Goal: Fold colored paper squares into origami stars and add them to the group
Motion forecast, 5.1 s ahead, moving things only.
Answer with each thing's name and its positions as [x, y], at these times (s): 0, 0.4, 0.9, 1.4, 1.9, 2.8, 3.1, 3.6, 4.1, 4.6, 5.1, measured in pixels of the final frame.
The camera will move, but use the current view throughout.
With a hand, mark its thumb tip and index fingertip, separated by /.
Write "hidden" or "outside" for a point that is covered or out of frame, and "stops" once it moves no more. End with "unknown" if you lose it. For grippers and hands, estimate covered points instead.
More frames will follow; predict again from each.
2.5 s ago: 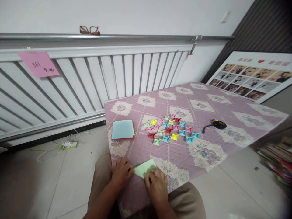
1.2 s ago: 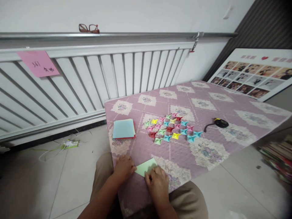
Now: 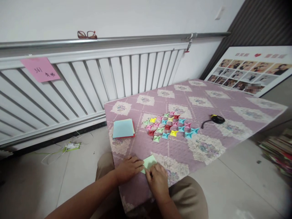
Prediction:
light green paper square: [149, 163] [150, 165] [150, 165] [150, 165] [150, 164] [148, 165] [148, 165] [149, 166] [148, 164] [146, 161] [146, 168]
left hand: [140, 172]/[146, 169] [140, 173]/[146, 170] [140, 173]/[146, 172] [139, 174]/[146, 173] [139, 173]/[146, 173] [126, 170]/[133, 167] [127, 171]/[132, 167] [140, 176]/[144, 169] [142, 172]/[142, 170] [138, 165]/[140, 164] [134, 164]/[138, 159]
right hand: [149, 169]/[149, 174] [153, 178]/[147, 173] [151, 180]/[145, 173] [151, 181]/[146, 175] [150, 180]/[146, 174] [147, 184]/[144, 174] [149, 182]/[146, 175] [153, 180]/[150, 176] [147, 174]/[145, 172] [148, 169]/[146, 172] [153, 164]/[153, 165]

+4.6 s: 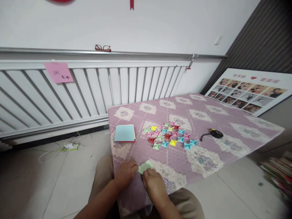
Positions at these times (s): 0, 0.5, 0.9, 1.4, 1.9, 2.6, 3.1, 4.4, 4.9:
light green paper square: [145, 167] [144, 173] [147, 175] [147, 174] [148, 173] [148, 172] [148, 172] [151, 172] [151, 171]
left hand: [137, 169]/[138, 169] [134, 167]/[138, 162] [144, 191]/[145, 178] [143, 184]/[143, 184] [138, 178]/[141, 177] [138, 171]/[136, 173] [139, 170]/[136, 171] [144, 178]/[148, 176] [144, 179]/[149, 177]
right hand: [146, 175]/[144, 178] [151, 170]/[151, 171] [153, 177]/[151, 177] [151, 187]/[148, 180] [152, 183]/[150, 184] [152, 179]/[152, 183] [152, 178]/[153, 183] [154, 180]/[154, 184] [154, 189]/[148, 180]

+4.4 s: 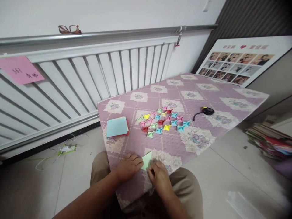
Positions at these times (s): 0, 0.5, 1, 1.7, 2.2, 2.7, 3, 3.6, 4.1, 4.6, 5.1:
left hand: [140, 168]/[144, 165] [141, 169]/[145, 166] [140, 170]/[145, 168] [138, 171]/[143, 168] [126, 167]/[131, 164] [140, 176]/[143, 168] [134, 174]/[138, 166] [135, 173]/[140, 166] [136, 166]/[137, 164] [138, 166]/[137, 165] [138, 166]/[139, 166]
right hand: [150, 167]/[150, 172] [151, 176]/[145, 169] [151, 177]/[146, 171] [146, 179]/[144, 170] [146, 178]/[144, 170] [146, 177]/[142, 169] [148, 178]/[145, 171] [146, 172]/[144, 169] [146, 168]/[145, 169] [146, 168]/[146, 169] [151, 170]/[148, 172]

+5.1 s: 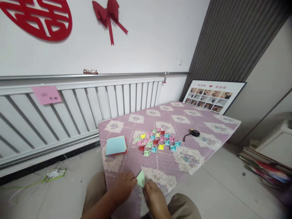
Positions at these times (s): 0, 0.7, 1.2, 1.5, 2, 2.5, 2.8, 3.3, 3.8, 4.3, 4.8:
light green paper square: [141, 179] [139, 189] [133, 191] [129, 202] [128, 208] [129, 210] [128, 208] [131, 210] outside outside outside
left hand: [134, 183]/[135, 184] [141, 202]/[140, 204] [132, 197]/[133, 198] [126, 206]/[128, 207] [126, 207]/[127, 210] [127, 206]/[128, 209] [128, 210]/[129, 213] [127, 211]/[129, 213] [126, 211]/[127, 208] outside/[132, 206] outside/[142, 205]
right hand: [146, 188]/[144, 191] [142, 201]/[142, 206] [149, 197]/[147, 195] [137, 197]/[136, 198] [132, 209]/[130, 208] [131, 206]/[129, 209] [131, 211]/[129, 214] [134, 206]/[135, 206] outside outside outside

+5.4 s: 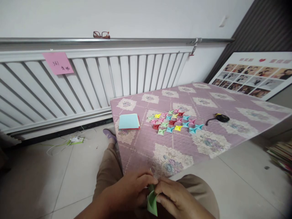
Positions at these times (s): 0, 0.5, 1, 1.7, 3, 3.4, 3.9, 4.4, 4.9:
light green paper square: [152, 201] [153, 200] [154, 197] [153, 195] [152, 179] [152, 172] [152, 172] [152, 175] [153, 177]
left hand: [148, 192]/[159, 187] [147, 197]/[153, 203] [148, 205]/[145, 200] [145, 210]/[159, 209] [145, 177]/[148, 170] [155, 190]/[158, 185] [154, 182]/[154, 185] [154, 186]/[153, 188] [154, 186]/[151, 189]
right hand: [154, 196]/[156, 203] [158, 197]/[160, 203] [164, 195]/[162, 199] [159, 190]/[160, 195] [159, 180]/[163, 189] [160, 182]/[160, 187] [159, 180]/[160, 186] [155, 175]/[154, 175] [157, 169]/[158, 179]

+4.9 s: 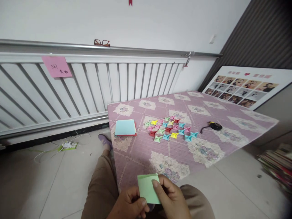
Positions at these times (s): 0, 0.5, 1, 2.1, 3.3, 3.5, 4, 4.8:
light green paper square: [149, 189] [148, 188] [149, 189] [147, 186] [146, 186] [146, 186] [143, 182] [139, 173]
left hand: [149, 199]/[146, 202] [147, 198]/[145, 203] [147, 198]/[144, 203] [142, 195]/[140, 205] [141, 176]/[138, 184] [140, 174]/[138, 182] [131, 166]/[132, 171] [135, 190]/[142, 185]
right hand: [153, 180]/[154, 191] [153, 178]/[156, 190] [154, 177]/[158, 186] [154, 177]/[153, 181] [152, 178]/[152, 180] [152, 178]/[152, 180] [147, 171]/[149, 177] [142, 164]/[141, 167]

